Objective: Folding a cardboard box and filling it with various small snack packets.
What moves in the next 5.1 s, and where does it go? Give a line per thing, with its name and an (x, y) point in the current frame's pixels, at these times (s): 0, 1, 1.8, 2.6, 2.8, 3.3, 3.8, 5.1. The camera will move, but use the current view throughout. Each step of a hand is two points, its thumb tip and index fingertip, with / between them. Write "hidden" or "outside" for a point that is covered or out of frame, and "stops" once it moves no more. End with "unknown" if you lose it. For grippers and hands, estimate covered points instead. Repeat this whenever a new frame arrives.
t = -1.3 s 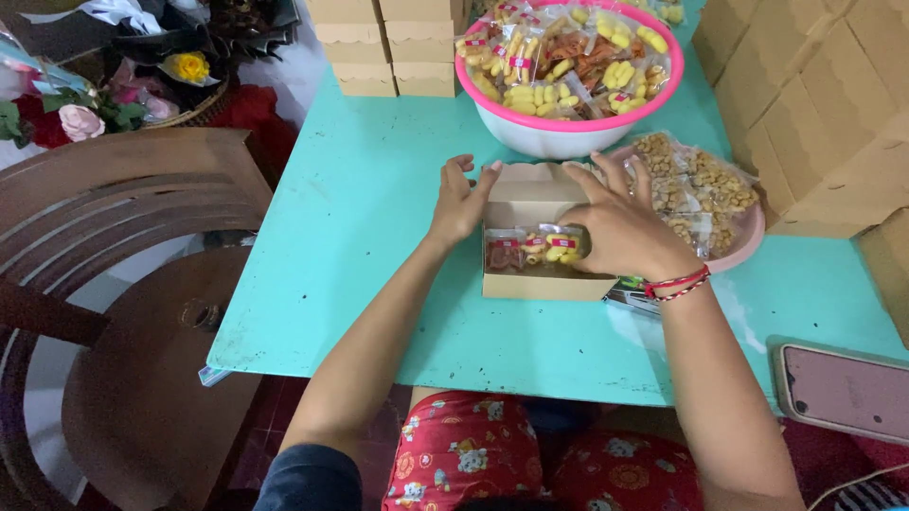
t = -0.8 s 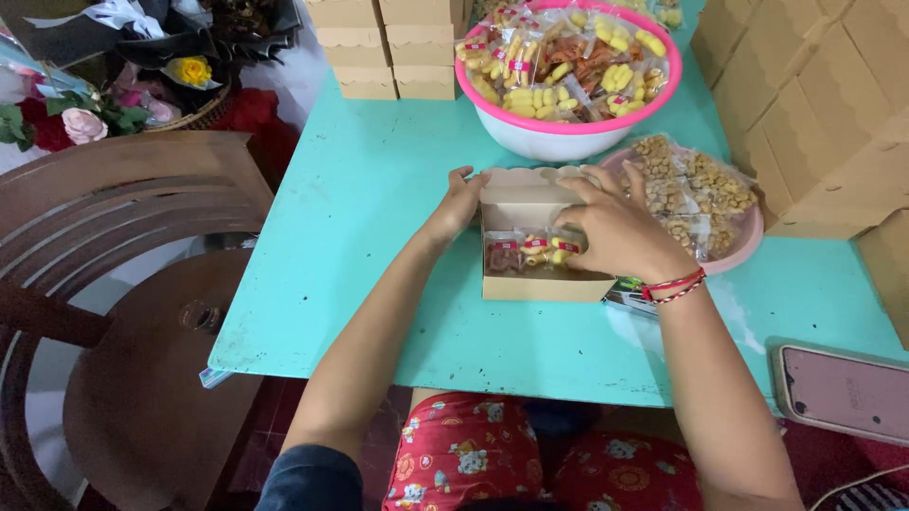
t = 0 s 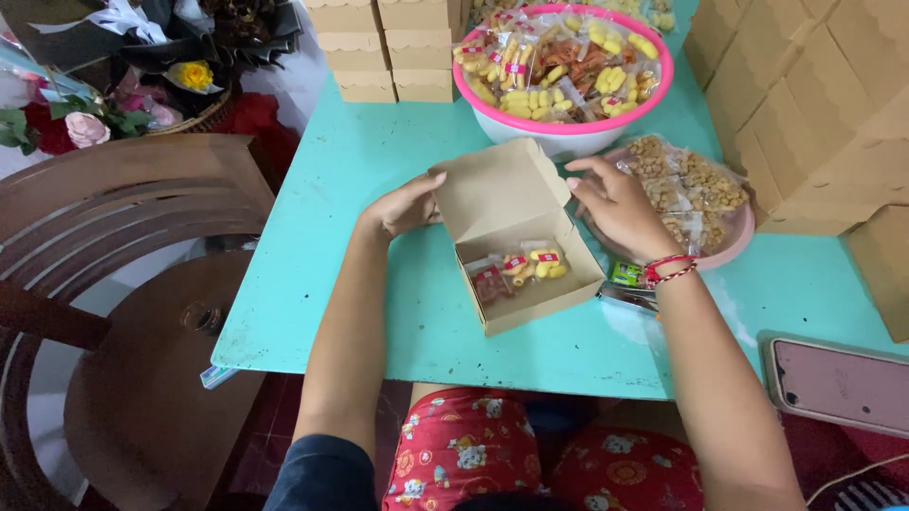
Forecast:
brown cardboard snack box: (517, 244) (519, 213) (520, 217) (519, 216) (517, 220) (508, 217) (510, 215) (510, 235)
left hand: (447, 179)/(461, 180) (459, 162)/(462, 154) (424, 139)/(478, 163) (457, 213)/(478, 186) (463, 205)/(465, 188) (461, 187)/(466, 179) (452, 177)/(456, 187) (460, 222)/(477, 179)
right hand: (573, 184)/(566, 168) (579, 177)/(579, 163) (606, 154)/(584, 153) (599, 165)/(582, 155) (582, 182)/(572, 156) (564, 200)/(564, 166) (575, 180)/(569, 162) (551, 230)/(542, 200)

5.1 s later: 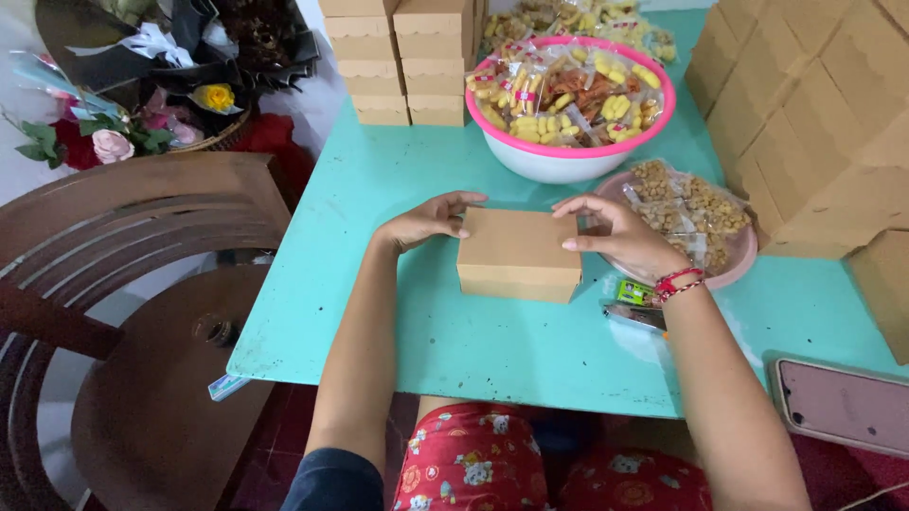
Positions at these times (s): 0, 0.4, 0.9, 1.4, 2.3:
left hand: (472, 239)/(488, 198) (473, 241)/(488, 198) (475, 239)/(489, 197) (472, 252)/(488, 203) (467, 321)/(464, 211)
right hand: (560, 248)/(552, 219) (572, 295)/(545, 217) (574, 283)/(543, 221) (566, 274)/(540, 221) (572, 295)/(540, 225)

